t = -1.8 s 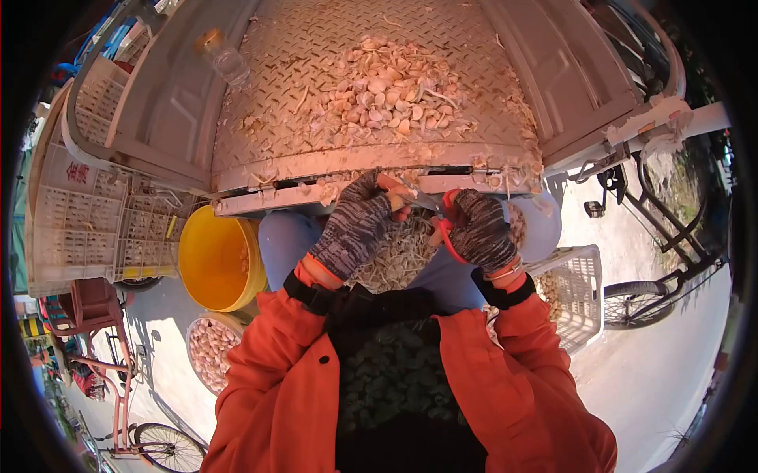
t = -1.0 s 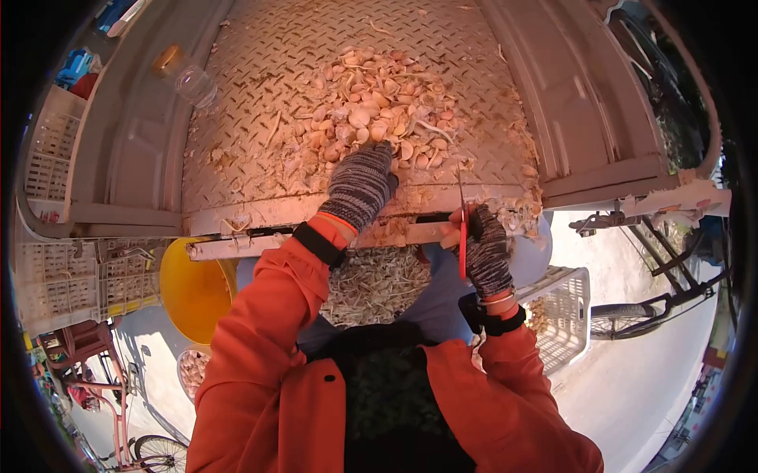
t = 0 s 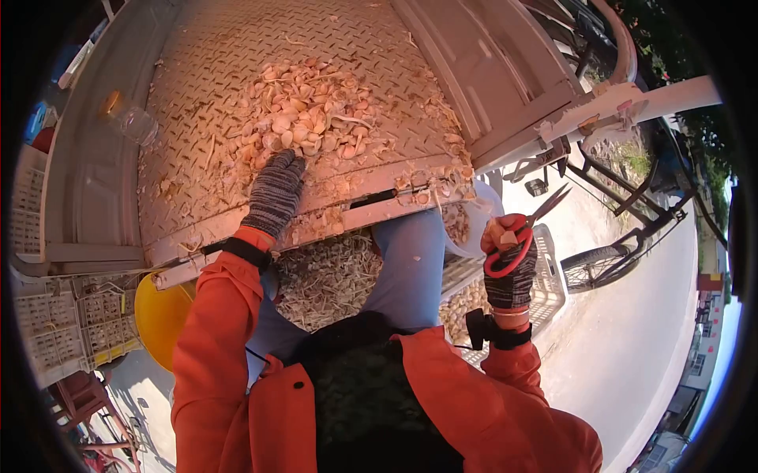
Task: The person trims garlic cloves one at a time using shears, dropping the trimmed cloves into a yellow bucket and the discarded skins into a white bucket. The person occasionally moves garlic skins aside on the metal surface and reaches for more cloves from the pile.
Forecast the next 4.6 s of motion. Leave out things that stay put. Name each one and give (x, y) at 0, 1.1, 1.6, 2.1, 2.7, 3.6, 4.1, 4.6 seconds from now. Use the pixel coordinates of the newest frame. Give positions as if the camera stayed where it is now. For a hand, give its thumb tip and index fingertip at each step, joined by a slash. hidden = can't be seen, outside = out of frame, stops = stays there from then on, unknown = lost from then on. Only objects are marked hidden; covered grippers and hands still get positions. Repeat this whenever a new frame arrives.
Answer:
red-handled shears: (523, 231) (355, 130) (405, 139) (353, 230) (352, 259) (361, 119) (393, 132) (324, 219)
garlic clove: hidden hidden (334, 147) (326, 228) (321, 288) hidden hidden hidden
left hand: (295, 182)/(297, 159) (346, 164)/(340, 149) (341, 158)/(338, 146) (308, 226)/(324, 217) (308, 305)/(328, 288) (221, 230)/(220, 212) (342, 148)/(338, 126) (315, 196)/(325, 182)
right hand: (491, 230)/(498, 224) (357, 141)/(365, 126) (379, 156)/(378, 144) (340, 251)/(339, 227) (334, 277)/(334, 252) (367, 124)/(369, 112) (396, 141)/(392, 130) (344, 220)/(334, 198)

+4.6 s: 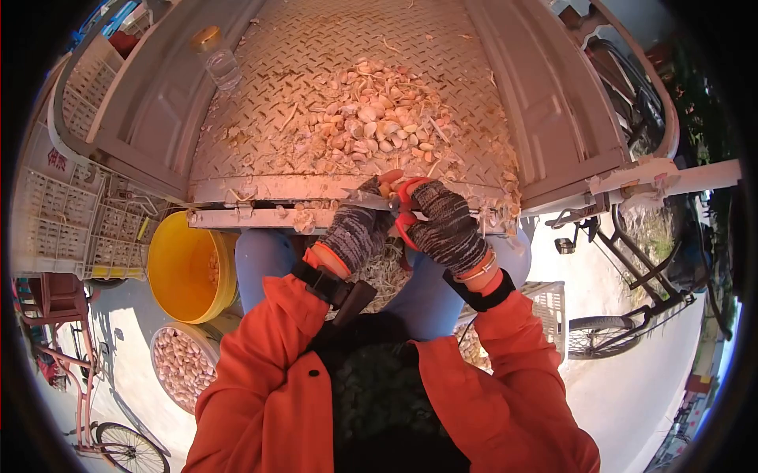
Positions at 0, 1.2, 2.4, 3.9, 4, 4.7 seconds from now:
red-handled shears: (396, 206) (436, 261) (446, 205) (455, 137) (450, 134) (414, 121)
garlic clove: (386, 188) (419, 215) (408, 188) hidden hidden hidden
left hand: (390, 184)/(399, 176) (419, 220)/(420, 210) (408, 188)/(409, 181) (190, 264)/(187, 261) (192, 265)/(184, 260) (381, 143)/(377, 112)
right hand: (412, 213)/(411, 189) (429, 266)/(432, 260) (447, 216)/(455, 199) (441, 138)/(447, 129) (437, 135)/(442, 127) (417, 128)/(426, 119)

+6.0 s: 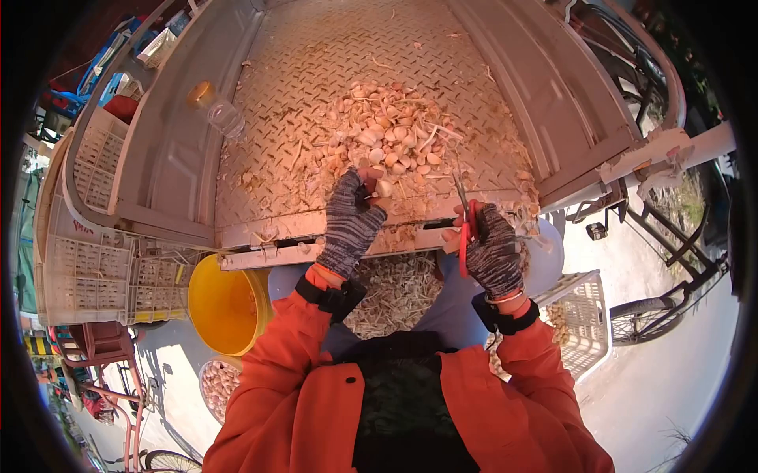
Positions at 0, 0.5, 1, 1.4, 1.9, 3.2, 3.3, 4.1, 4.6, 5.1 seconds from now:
red-handled shears: (465, 219) (445, 261) (457, 289) (475, 289) (484, 330) (392, 128) (417, 125) (448, 244) (466, 246) (473, 288)
large pale garlic clove: (383, 187) (396, 233) (409, 269) (426, 275) hidden hidden hidden hidden hidden hidden
garlic clove: hidden hidden hidden hidden hidden (351, 166) (360, 178) (413, 224) (411, 227) (411, 239)
left hand: (386, 199)/(379, 177) (397, 243)/(393, 215) (413, 280)/(413, 255) (436, 284)/(436, 261) (498, 273)/(512, 236) (348, 167)/(355, 158) (350, 175)/(361, 166) (408, 231)/(411, 217) (405, 230)/(412, 215) (405, 236)/(415, 228)
right hand: (459, 235)/(469, 216) (450, 278)/(463, 254) (456, 304)/(466, 284) (461, 294)/(457, 293) (481, 310)/(456, 327) (394, 143)/(397, 130) (398, 146)/(398, 138) (450, 257)/(463, 237) (458, 260)/(446, 261) (464, 298)/(461, 291)

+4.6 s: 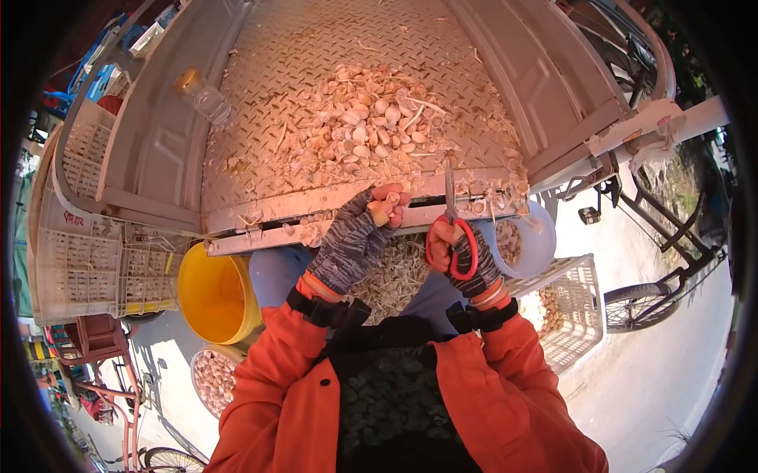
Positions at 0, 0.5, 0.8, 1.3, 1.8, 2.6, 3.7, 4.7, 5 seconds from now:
red-handled shears: (451, 220) (461, 266) (454, 287) (442, 156) (448, 148) (427, 251) hidden (408, 193) (396, 233)
garlic clove: (392, 200) (391, 210) (217, 263) hidden hidden hidden hidden hidden hidden
garlic clove: hidden hidden hidden hidden hidden hidden hidden (370, 171) (348, 209)
left hand: (386, 202)/(394, 188) (385, 207)/(396, 199) (217, 264)/(221, 255) (276, 186)/(280, 176) (391, 118)/(382, 96) (378, 224)/(395, 225) (579, 329)/(579, 310) (367, 181)/(370, 165) (349, 222)/(346, 205)
right hand: (443, 235)/(431, 236) (451, 276)/(449, 269) (450, 285)/(444, 290) (447, 174)/(451, 165) (451, 159)/(453, 154) (417, 275)/(415, 269) (502, 319)/(501, 319) (418, 206)/(424, 183) (398, 246)/(406, 224)

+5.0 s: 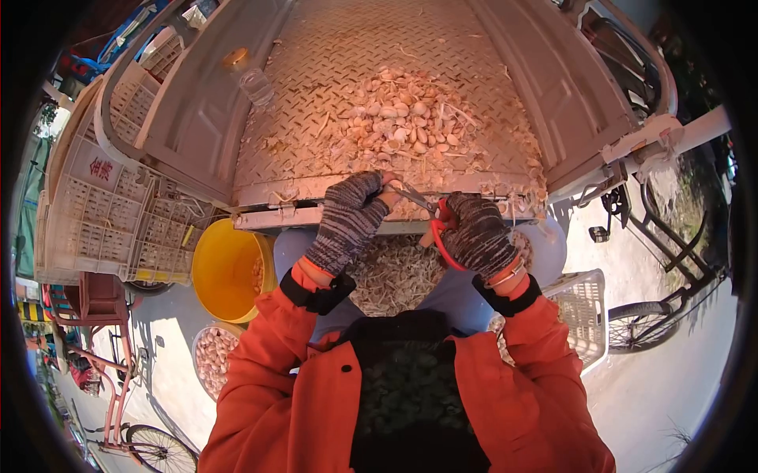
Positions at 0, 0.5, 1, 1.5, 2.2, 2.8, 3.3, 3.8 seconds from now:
red-handled shears: (435, 214) (445, 183) (430, 146) (429, 156) (410, 153) (375, 183) (371, 232) (383, 158)
garlic clove: hidden hidden hidden hidden (368, 138) (321, 184) (308, 220) hidden
left hand: (395, 197)/(392, 184) (356, 166)/(362, 156) (376, 138)/(377, 133) (350, 150)/(350, 146) (364, 157)/(366, 146) (322, 178)/(330, 169) (309, 217)/(314, 206) (233, 237)/(230, 220)
right hand: (435, 225)/(443, 207) (436, 185)/(439, 178) (431, 153)/(435, 142) (425, 171)/(426, 163) (414, 161)/(422, 154) (381, 200)/(385, 176) (370, 238)/(374, 226) (392, 164)/(392, 150)

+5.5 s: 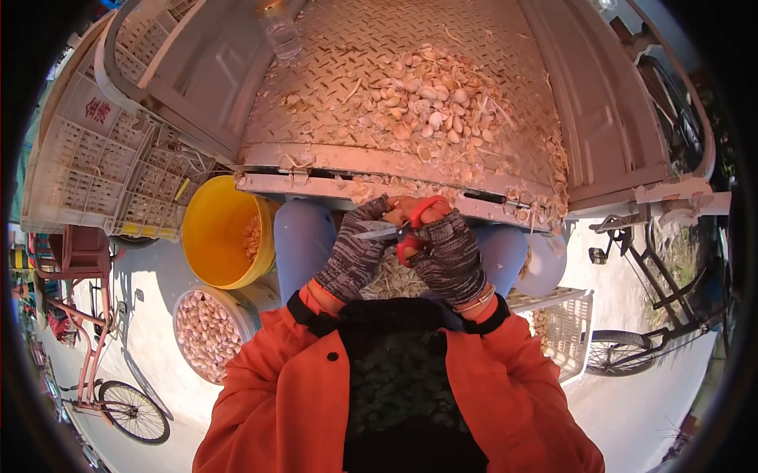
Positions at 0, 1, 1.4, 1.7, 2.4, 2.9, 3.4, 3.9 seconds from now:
red-handled shears: (403, 231) (458, 165) (464, 150) (441, 191) (423, 218) (430, 209) (449, 226) (440, 262)
garlic clove: hidden hidden hidden hidden (405, 217) (399, 216) (404, 215) (401, 232)
left hand: (400, 217)/(409, 203) (401, 133)/(396, 117) (422, 157)/(411, 146) (411, 225)/(406, 211) (406, 211)/(411, 218) (387, 207)/(398, 212) (392, 213)/(406, 217) (386, 238)/(397, 231)
right hand: (408, 250)/(418, 217) (450, 165)/(454, 165) (453, 140)/(445, 137) (414, 203)/(418, 201) (418, 224)/(430, 206) (422, 217)/(424, 200) (449, 237)/(461, 212) (434, 278)/(434, 266)

